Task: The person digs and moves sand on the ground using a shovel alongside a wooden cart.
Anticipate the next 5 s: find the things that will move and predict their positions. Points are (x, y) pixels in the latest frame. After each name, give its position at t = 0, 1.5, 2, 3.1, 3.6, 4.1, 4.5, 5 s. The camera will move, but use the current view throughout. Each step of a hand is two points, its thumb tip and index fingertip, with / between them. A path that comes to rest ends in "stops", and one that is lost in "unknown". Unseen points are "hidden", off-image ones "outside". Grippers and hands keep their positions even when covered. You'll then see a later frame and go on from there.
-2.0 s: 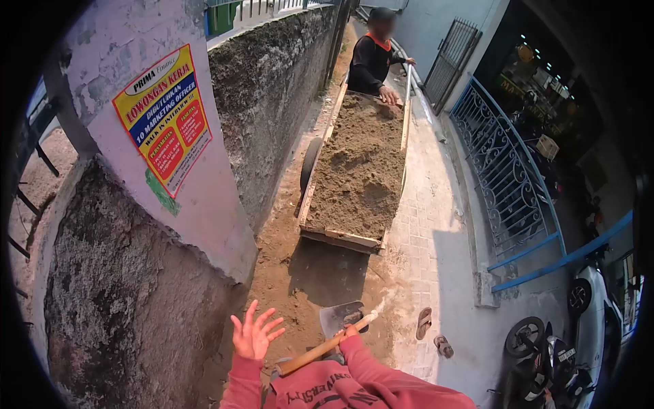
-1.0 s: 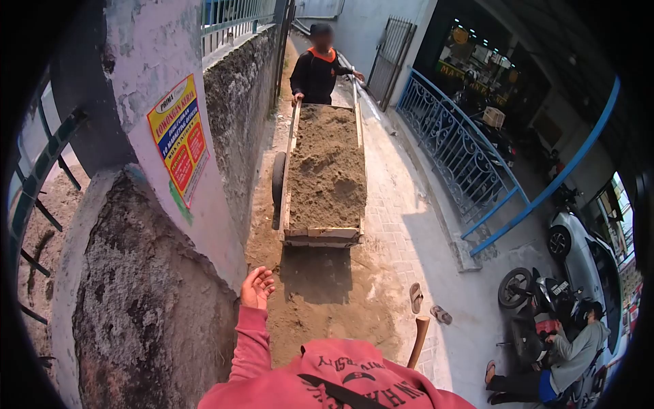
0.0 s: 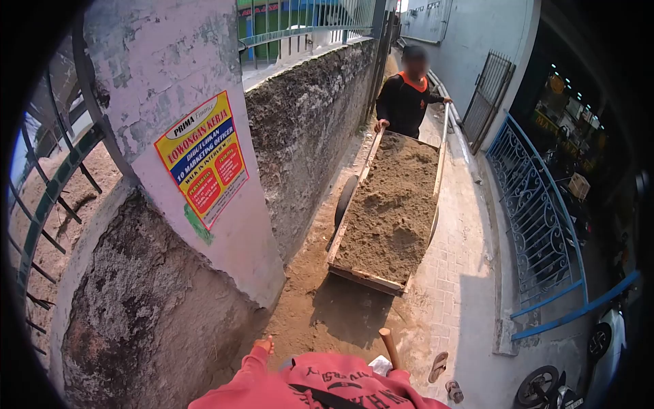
wooden-handled hoe (shovel): (390, 354) (300, 337) (250, 365) (346, 298) (408, 150) (403, 176) (404, 189) (387, 174)
left hand: (272, 336)/(274, 343) (290, 384)/(280, 385) (239, 398)/(232, 399) (349, 265)/(344, 263) (384, 145)/(381, 140) (367, 230)/(363, 224) (356, 236)/(351, 234) (345, 229)/(342, 226)
right hand: (395, 367)/(398, 371) (298, 339)/(299, 343) (250, 362)/(251, 365) (350, 303)/(349, 303) (416, 148)/(416, 150) (402, 169)/(402, 172) (400, 185)/(399, 187) (383, 171)/(383, 174)

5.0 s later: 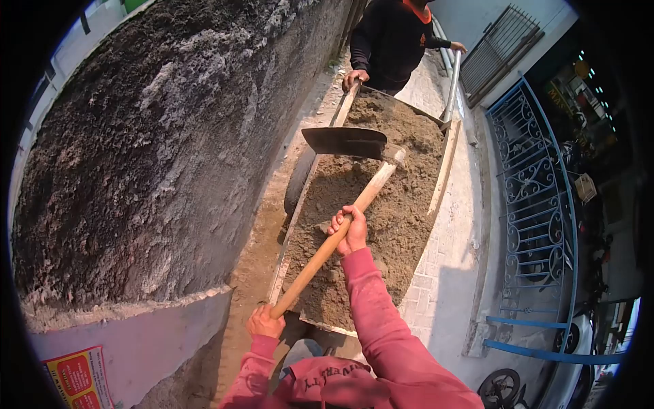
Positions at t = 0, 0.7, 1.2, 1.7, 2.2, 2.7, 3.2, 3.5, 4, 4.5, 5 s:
wooden-handled hoe (shovel): (355, 211) (362, 238) (357, 261) (369, 281) (429, 380) (330, 408) (241, 368) (241, 397) outside outside (470, 301)
left hand: (277, 315)/(272, 313) (376, 362)/(359, 358) (387, 374)/(370, 370) (394, 391)/(379, 388) outside outside (252, 406)/(250, 408) outside outside outside unknown
right hand: (347, 207)/(345, 214) (353, 237)/(354, 241) (348, 261)/(349, 265) (362, 291)/(365, 294) (445, 364)/(438, 367) (334, 389)/(334, 393) (238, 357)/(243, 357) (241, 391)/(247, 390) (259, 402)/(258, 403) (326, 386)/(326, 384) (452, 226)/(446, 222)

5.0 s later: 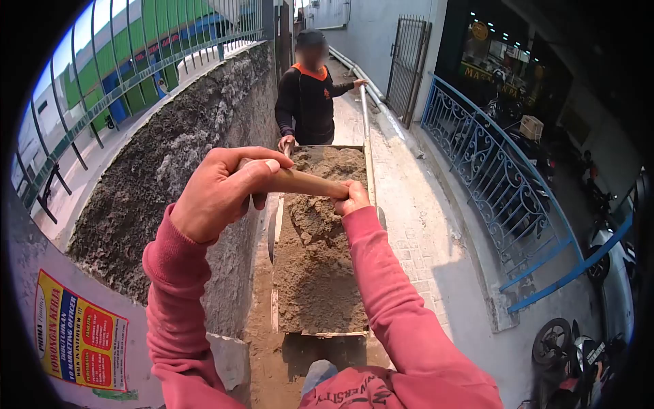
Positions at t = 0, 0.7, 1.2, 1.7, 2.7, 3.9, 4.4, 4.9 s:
wooden-handled hoe (shovel): (319, 186) (361, 166) (449, 295) (450, 407) outside outside outside outside
left hand: (271, 172)/(289, 173) (297, 298)/(303, 297) (297, 346)/(306, 356) outside outside outside outside outside
right hand: (340, 185)/(338, 186) (354, 161)/(356, 167) (438, 306)/(441, 310) (468, 400)/(468, 403) outside outside outside outside

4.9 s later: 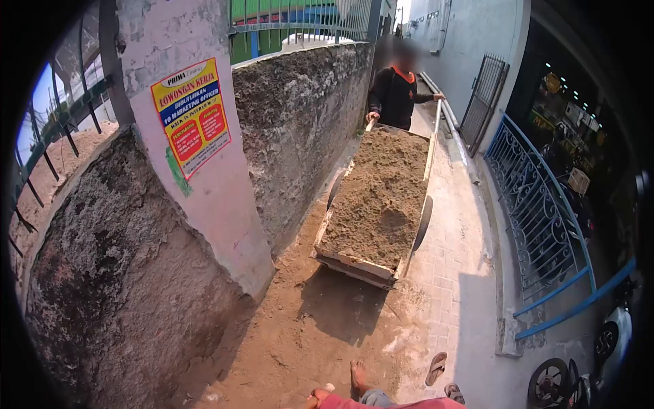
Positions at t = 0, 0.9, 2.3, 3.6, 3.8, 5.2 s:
wooden-handled hoe (shovel): (309, 353) (412, 97) (392, 160) (312, 360) (292, 360) outside
left hand: outside/(289, 407) (405, 85)/(406, 79) (343, 222)/(337, 217) outside outside outside
right hand: (312, 388)/(311, 387) (423, 96)/(423, 97) (384, 162)/(383, 165) (317, 342)/(320, 345) (293, 355)/(296, 357) outside

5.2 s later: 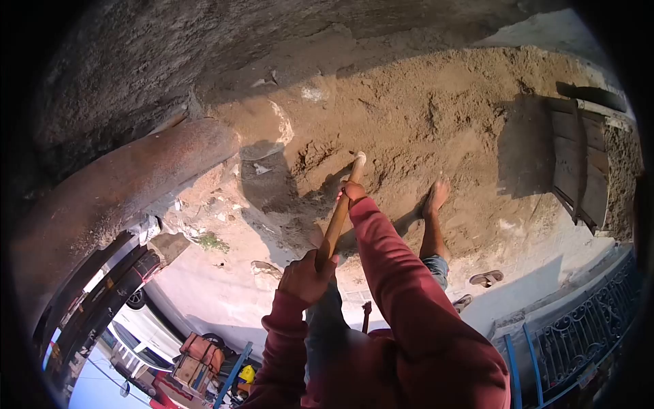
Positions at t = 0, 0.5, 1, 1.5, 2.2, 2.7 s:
wooden-handled hoe (shovel): (343, 202) (583, 276) hidden hidden hidden hidden
right hand: (344, 183)/(339, 185) (540, 214)/(542, 213) unknown

